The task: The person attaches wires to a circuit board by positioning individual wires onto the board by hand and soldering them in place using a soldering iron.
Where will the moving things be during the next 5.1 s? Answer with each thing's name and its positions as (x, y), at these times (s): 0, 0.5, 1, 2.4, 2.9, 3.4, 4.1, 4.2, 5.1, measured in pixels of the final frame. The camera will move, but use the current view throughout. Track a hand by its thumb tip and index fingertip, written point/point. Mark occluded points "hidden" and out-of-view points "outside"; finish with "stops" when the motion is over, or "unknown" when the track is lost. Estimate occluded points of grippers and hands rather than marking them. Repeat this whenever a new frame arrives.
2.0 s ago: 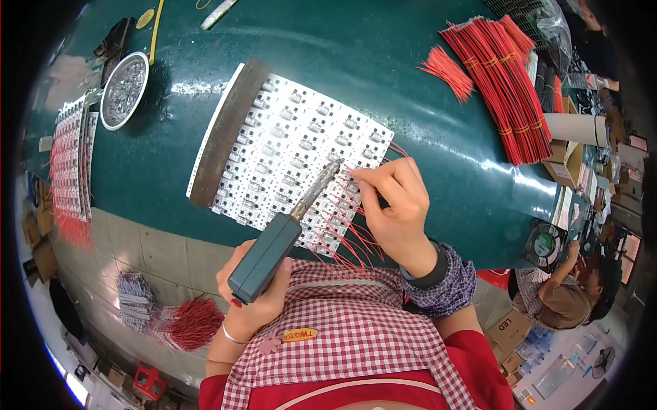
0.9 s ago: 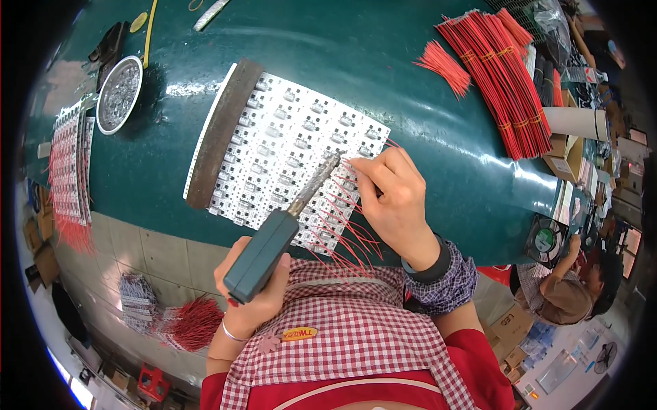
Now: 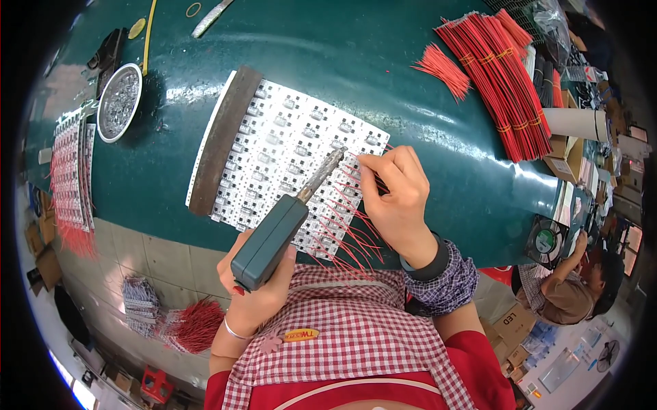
dark green soldering gun: (281, 223) (289, 220) (266, 224) (253, 200) (257, 208) (262, 208) (281, 212) (282, 212) (290, 214)
small bunch of short red wires: hidden hidden hidden hidden hidden (376, 135) (352, 152) stops
left hand: (289, 250)/(283, 239) (291, 246)/(288, 241) (282, 251)/(273, 239) (275, 233)/(232, 215) (279, 236)/(252, 222) (281, 236)/(265, 224) (293, 243)/(283, 233) (292, 243)/(284, 232) (292, 243)/(287, 236)
right hand: (368, 167)/(365, 162) (366, 170)/(364, 163) (364, 169)/(363, 164) (440, 74)/(440, 72) (433, 97)/(433, 95) (390, 141)/(386, 132) (375, 162)/(366, 152) (374, 161)/(365, 151) (372, 168)/(364, 150)

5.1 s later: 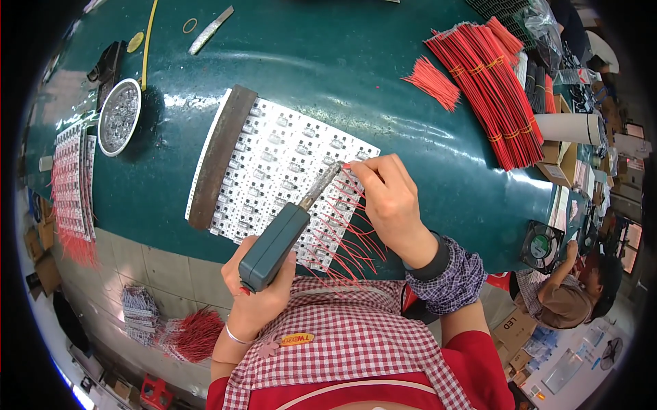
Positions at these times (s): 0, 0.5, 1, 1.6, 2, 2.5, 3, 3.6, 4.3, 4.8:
dark green soldering gun: (285, 228) (274, 230) (271, 224) (290, 213) (290, 214) (291, 213) (285, 216) (281, 211) (291, 206) (283, 211)
small bunch of short red wires: (346, 166) (344, 165) (348, 161) (349, 155) (349, 155) (349, 156) (349, 155) (355, 149) stops
left hand: (288, 255)/(283, 249) (286, 255)/(278, 246) (288, 252)/(276, 242) (294, 243)/(290, 234) (294, 243)/(290, 234) (293, 244)/(290, 234) (292, 246)/(287, 238) (293, 243)/(285, 239) (295, 237)/(289, 228) (293, 239)/(288, 232)
right hand: (365, 182)/(356, 165) (363, 183)/(355, 166) (366, 179)/(361, 162) (361, 172)/(356, 159) (361, 171)/(356, 160) (360, 170)/(358, 161) (361, 169)/(359, 160) (374, 160)/(368, 151) stops

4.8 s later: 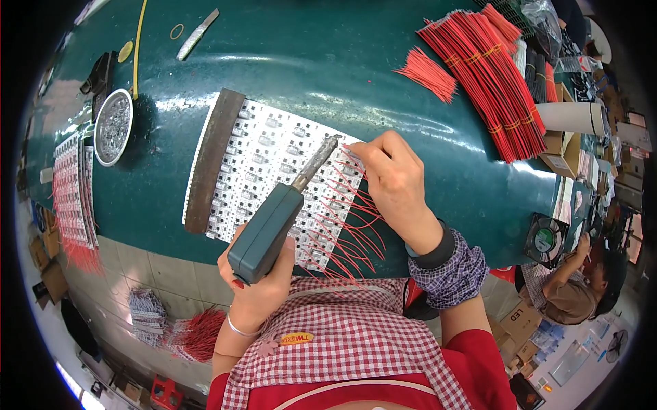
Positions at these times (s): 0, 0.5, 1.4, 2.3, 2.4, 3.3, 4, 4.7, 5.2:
dark green soldering gun: (277, 212) (264, 210) (265, 202) (265, 202) (265, 202) (256, 207) (264, 206) (217, 206) (213, 205)
small bunch of short red wires: (346, 146) (366, 142) (323, 135) (323, 134) (323, 134) (325, 138) (323, 141) hidden hidden
left hand: (288, 241)/(282, 234) (283, 240)/(273, 233) (275, 234)/(263, 224) (273, 233)/(262, 223) (273, 233)/(262, 223) (270, 237)/(255, 230) (270, 238)/(260, 228) (249, 238)/(225, 214) (243, 238)/(219, 215)
right hand: (367, 156)/(357, 148) (380, 147)/(380, 144) (340, 139)/(338, 136) (341, 139)/(337, 135) unknown

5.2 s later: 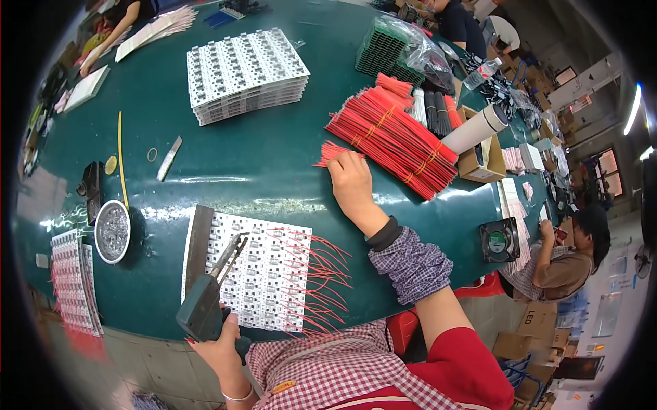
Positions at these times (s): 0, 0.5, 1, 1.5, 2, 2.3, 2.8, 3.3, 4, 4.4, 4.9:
dark green soldering gun: (204, 293) (205, 293) (201, 291) (209, 305) (197, 286) (206, 260) (210, 252) (197, 318) (191, 284) (190, 298) (184, 317)
left hand: (232, 316)/(210, 301) (232, 315)/(211, 301) (231, 314)/(211, 301) (237, 327)/(211, 313) (218, 309)/(203, 296) (229, 285)/(214, 270) (236, 283)/(212, 262) (227, 336)/(217, 330) (218, 307)/(198, 292) (218, 321)/(191, 300) (213, 338)/(185, 321)
right hand: (334, 171)/(331, 166) (332, 167)/(331, 162) (332, 167)/(328, 162) (328, 164)/(326, 160) (326, 170)/(326, 166) (329, 177)/(325, 169) (330, 173)/(329, 170) (320, 161)/(320, 156) (330, 168)/(328, 165) (340, 161)/(336, 156) (336, 180)/(333, 178)

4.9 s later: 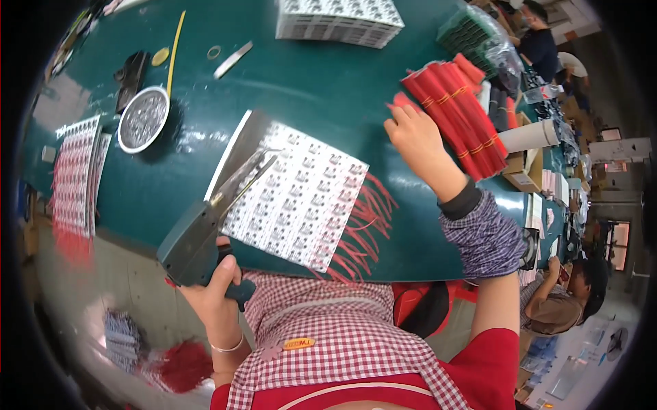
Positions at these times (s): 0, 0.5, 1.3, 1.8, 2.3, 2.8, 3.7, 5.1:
dark green soldering gun: (200, 228) (198, 232) (259, 219) (271, 220) (260, 227) (263, 227) (269, 228) (258, 240)
small bunch of short red wires: hidden (327, 159) (322, 171) (321, 172) (321, 172) (317, 178) (317, 179) (314, 186)
left hand: (227, 258)/(199, 232) (223, 269)/(214, 237) (275, 248)/(260, 235) (276, 244)/(269, 236) (271, 251)/(265, 241) (271, 253)/(265, 243) (271, 253)/(266, 244) (265, 264)/(257, 251)
right hand: (396, 132)/(395, 129) (351, 167)/(337, 159) (340, 178)/(328, 170) (337, 183)/(329, 171) (340, 183)/(327, 171) (331, 190)/(325, 175) (329, 189)/(323, 177) (333, 191)/(322, 181)

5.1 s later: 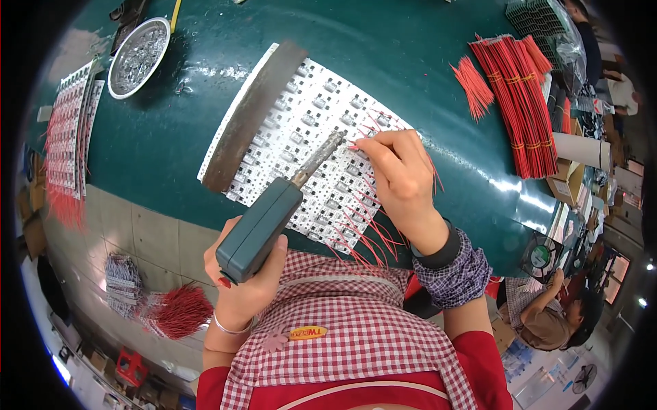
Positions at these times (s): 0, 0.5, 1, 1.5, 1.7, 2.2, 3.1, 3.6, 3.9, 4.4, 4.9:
dark green soldering gun: (273, 208) (282, 207) (264, 216) (268, 215) (273, 214) (279, 213) (257, 218) (262, 222) (269, 225) (272, 227) (260, 234)
small bunch of short red wires: (352, 146) (353, 144) (354, 144) (350, 151) (351, 151) (350, 151) (350, 150) (346, 159) stops
left hand: (279, 238)/(271, 222) (283, 237)/(277, 227) (275, 241)/(265, 227) (276, 242)/(266, 226) (278, 243)/(270, 227) (280, 241)/(274, 230) (268, 244)/(259, 229) (272, 249)/(263, 233) (274, 251)/(267, 239) (275, 251)/(270, 244) (268, 258)/(262, 243)
right hand: (374, 155)/(365, 143) (379, 161)/(366, 143) (375, 159)/(363, 143) (368, 169)/(362, 156) (364, 167)/(360, 155) (364, 165)/(357, 155) (361, 167)/(360, 160) (366, 170)/(355, 161) stops

